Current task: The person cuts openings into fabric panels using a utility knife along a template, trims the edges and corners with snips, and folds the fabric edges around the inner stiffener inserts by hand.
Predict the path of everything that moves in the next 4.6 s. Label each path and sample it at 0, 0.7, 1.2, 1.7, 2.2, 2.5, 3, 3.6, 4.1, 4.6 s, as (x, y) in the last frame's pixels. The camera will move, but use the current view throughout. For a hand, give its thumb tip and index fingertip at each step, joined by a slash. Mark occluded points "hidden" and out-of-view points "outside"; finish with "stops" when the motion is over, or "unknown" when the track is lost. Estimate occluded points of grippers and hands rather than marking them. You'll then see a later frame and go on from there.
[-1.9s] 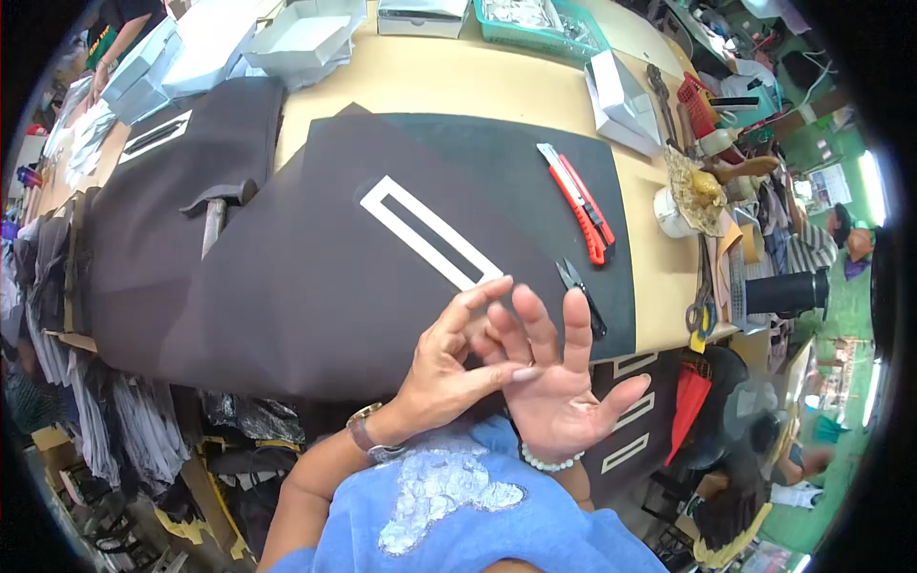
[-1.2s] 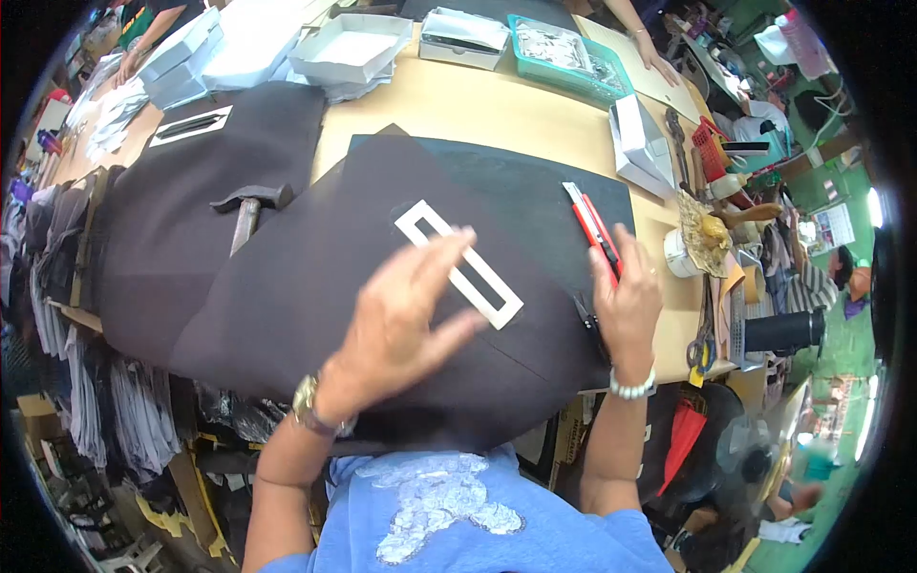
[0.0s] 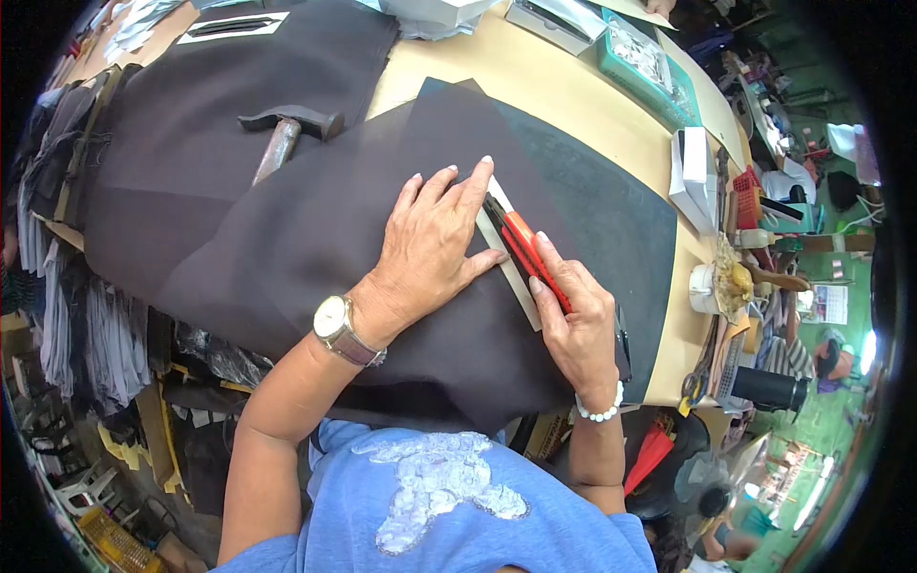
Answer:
red utility knife: (527, 252) (517, 218) (546, 265) (573, 325) (651, 264) stops
black thread snips: (623, 344) (623, 344) (623, 344) (623, 344) (623, 344) (623, 344) (672, 323) (522, 356) (536, 353) (525, 357)
dark brown fabric panel with slotted stiffener: (372, 265) (372, 265) (372, 265) (372, 265) (459, 278) (466, 292) (456, 302) (428, 298) (436, 287) (460, 274)
left hand: (498, 253)/(485, 160) (494, 250)/(478, 156) (497, 252)/(476, 156) (500, 254)/(480, 155) (352, 202)/(328, 163) (375, 164)/(362, 165) (388, 190)/(363, 199) (391, 253)/(377, 269) (442, 302)/(437, 290) (476, 298)/(478, 284)
right hand: (540, 283)/(541, 233) (541, 237)/(528, 207) (566, 289)/(556, 253) (598, 363)/(585, 311) (655, 273)/(652, 270) (658, 287)/(676, 276) (664, 320)/(669, 306) (540, 325)/(533, 284) (563, 343)/(553, 294) (535, 344)/(535, 329)

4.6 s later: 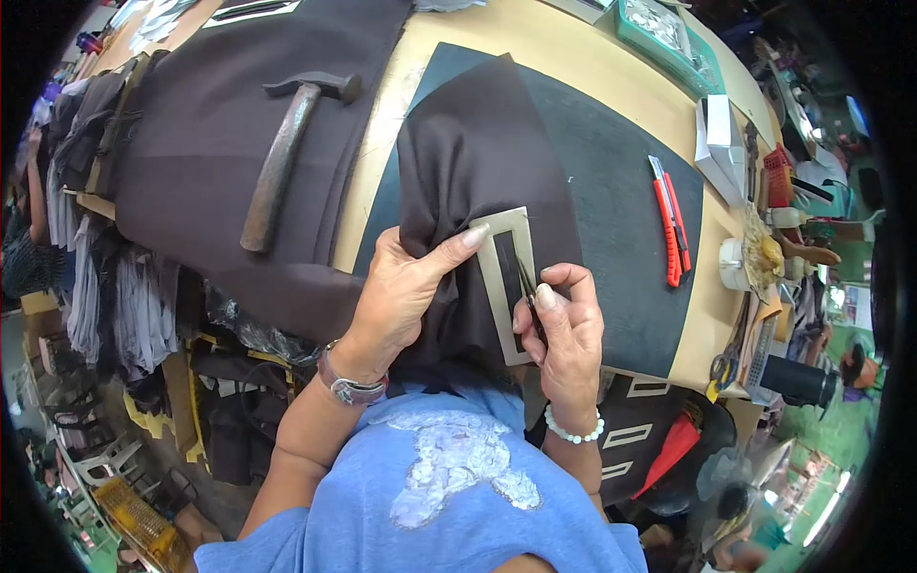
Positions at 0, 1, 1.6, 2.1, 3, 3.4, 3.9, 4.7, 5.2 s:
black thread snips: (532, 298) (526, 296) (531, 294) (528, 292) (535, 323) (607, 231) (494, 326) (627, 286) (558, 290)
dark brown fabric panel with slotted stiffener: (473, 222) (492, 213) (497, 215) (502, 210) (523, 224) (489, 260) (300, 196) (262, 137) (400, 183)
left hand: (477, 228)/(482, 219) (481, 242)/(491, 236) (503, 251)/(512, 260) (491, 254)/(502, 243) (513, 279)/(523, 270) (508, 267)/(522, 251) (416, 326)/(492, 244) (386, 146)/(386, 166) (518, 206)/(533, 197)
right hand: (542, 284)/(545, 273) (532, 298)/(544, 292) (547, 294)/(549, 295) (537, 291)/(549, 292) (549, 290)/(539, 272) (570, 222)/(574, 201) (500, 325)/(496, 305) (635, 281)/(626, 250) (561, 293)/(557, 266)

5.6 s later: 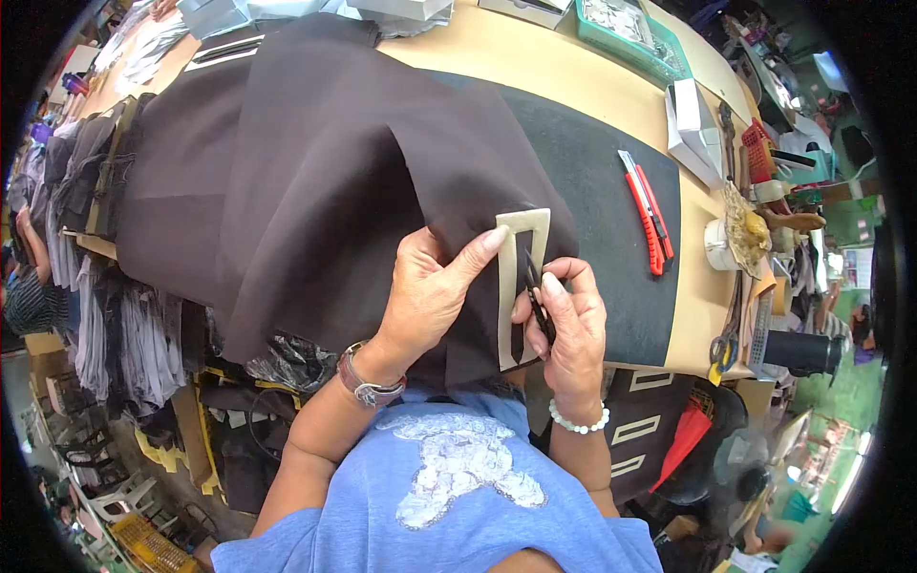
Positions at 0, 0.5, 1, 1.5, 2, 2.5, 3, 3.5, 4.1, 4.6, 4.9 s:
black thread snips: (537, 298) (534, 291) (519, 289) (526, 299) (535, 295) (566, 297) (592, 298) (613, 299) stops
dark brown fabric panel with slotted stiffener: (387, 201) (369, 197) (375, 199) (371, 199) (376, 194) (370, 196) (363, 188) (368, 195) (386, 220) (372, 200) (369, 202)
left hand: (494, 232)/(504, 226) (494, 246)/(502, 242) (492, 226)/(500, 218) (497, 249)/(502, 237) (509, 244)/(510, 231) (501, 240)/(507, 227) (499, 246)/(511, 235) (476, 222)/(489, 206) (408, 236)/(365, 167) (487, 279)/(491, 272) (476, 280)/(488, 274)
right hand: (547, 276)/(547, 270) (543, 276)/(551, 268) (536, 297)/(533, 292) (540, 286)/(548, 282) (543, 286)/(553, 284) (577, 284)/(588, 252) (520, 254)/(528, 244) (529, 241)/(538, 207) (538, 315)/(550, 268) (535, 307)/(539, 279) (550, 332)/(548, 315)

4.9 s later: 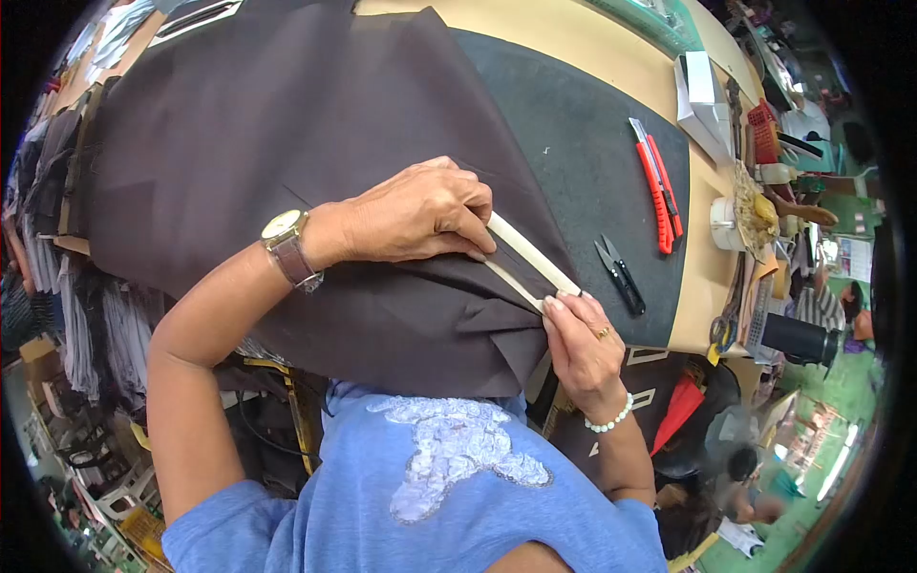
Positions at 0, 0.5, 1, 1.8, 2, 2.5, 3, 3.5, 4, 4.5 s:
dark brown fabric panel with slotted stiffener: (351, 172) (330, 178) (304, 196) (290, 197) (293, 191) (464, 64) (488, 159) (496, 157) (515, 161) (501, 164)
left hand: (475, 260)/(489, 252) (475, 259)/(482, 254) (434, 228)/(432, 196) (488, 370)/(514, 333) (521, 373)/(545, 348) (285, 229)/(291, 206) (410, 274)/(412, 255) (488, 203)/(479, 196) (474, 213)/(477, 196) (463, 221)/(466, 203)
right hand: (555, 315)/(555, 299) (540, 274)/(560, 229) (508, 257)/(541, 195) (435, 128)/(490, 46) (416, 44)/(438, 1) (699, 132)/(723, 115) (578, 245)/(583, 227) (523, 222)/(530, 190) (526, 223)/(532, 188) (498, 200)/(513, 149)

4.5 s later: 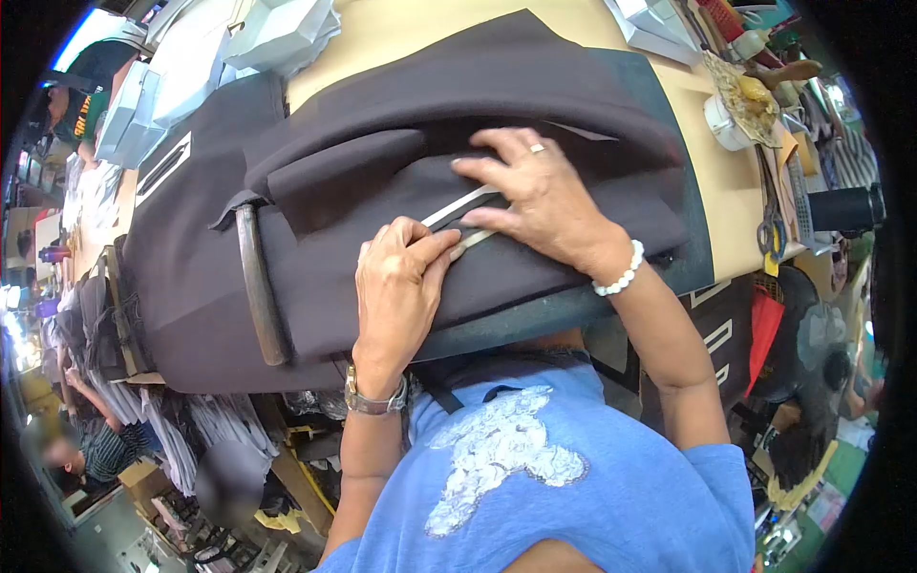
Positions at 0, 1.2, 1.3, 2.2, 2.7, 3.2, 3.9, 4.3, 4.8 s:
wooden-handled hammer: (255, 272) (255, 272) (255, 272) (255, 272) hidden hidden (262, 197) (262, 184) (227, 191)
dark brown fabric panel with slotted stiffener: (458, 186) (427, 196) (430, 197) (287, 418) (182, 425) (201, 270) (224, 273) (224, 254) (224, 254)
left hand: (450, 252)/(446, 236) (386, 309)/(357, 284) (388, 320)/(340, 274) (223, 558)/(219, 557) (75, 352)/(70, 347) (117, 206)/(108, 209) (185, 161)/(156, 163) (184, 163)/(157, 163) (221, 144)/(182, 133)
right hand: (475, 218)/(466, 165) (390, 285)/(364, 218) (387, 287)/(364, 208) (361, 569)/(342, 559) (189, 271)/(179, 249) (225, 87)/(217, 61) (282, 179)/(282, 161) (273, 186)/(270, 168) (275, 84)/(281, 68)

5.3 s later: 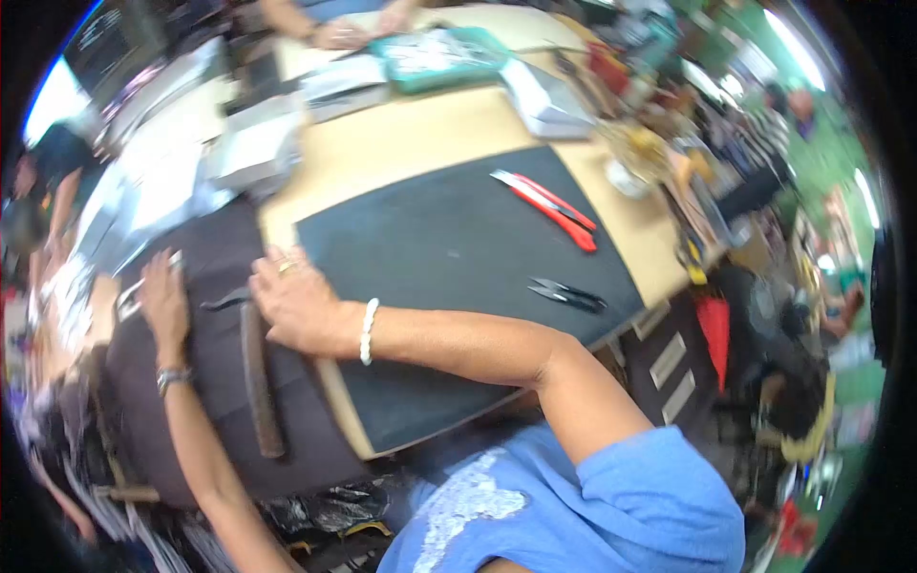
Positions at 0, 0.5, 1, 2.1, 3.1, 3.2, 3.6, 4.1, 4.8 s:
black thread snips: (567, 295) (567, 295) (567, 295) (567, 295) (567, 295) (567, 295) (567, 295) (628, 277) (553, 300)
dark brown fabric panel with slotted stiffener: hidden (668, 398) (674, 391) (520, 330) (318, 419) (388, 378) (412, 378) (429, 381) (441, 373)
left hand: (174, 273)/(167, 252) (183, 262)/(159, 235) (312, 322)/(286, 278) (501, 440)/(476, 386) (186, 216)/(166, 179) (248, 197)/(233, 153) (470, 426)/(450, 365) (532, 377)/(507, 318) (416, 304)/(410, 278)
right hand: (276, 328)/(265, 281) (680, 328)/(697, 330) (690, 383)/(694, 384) (461, 326)/(463, 267) (456, 355)/(453, 302) (493, 307)/(501, 266) (534, 289)/(544, 258) (609, 288)/(620, 267) (564, 296)/(579, 268)

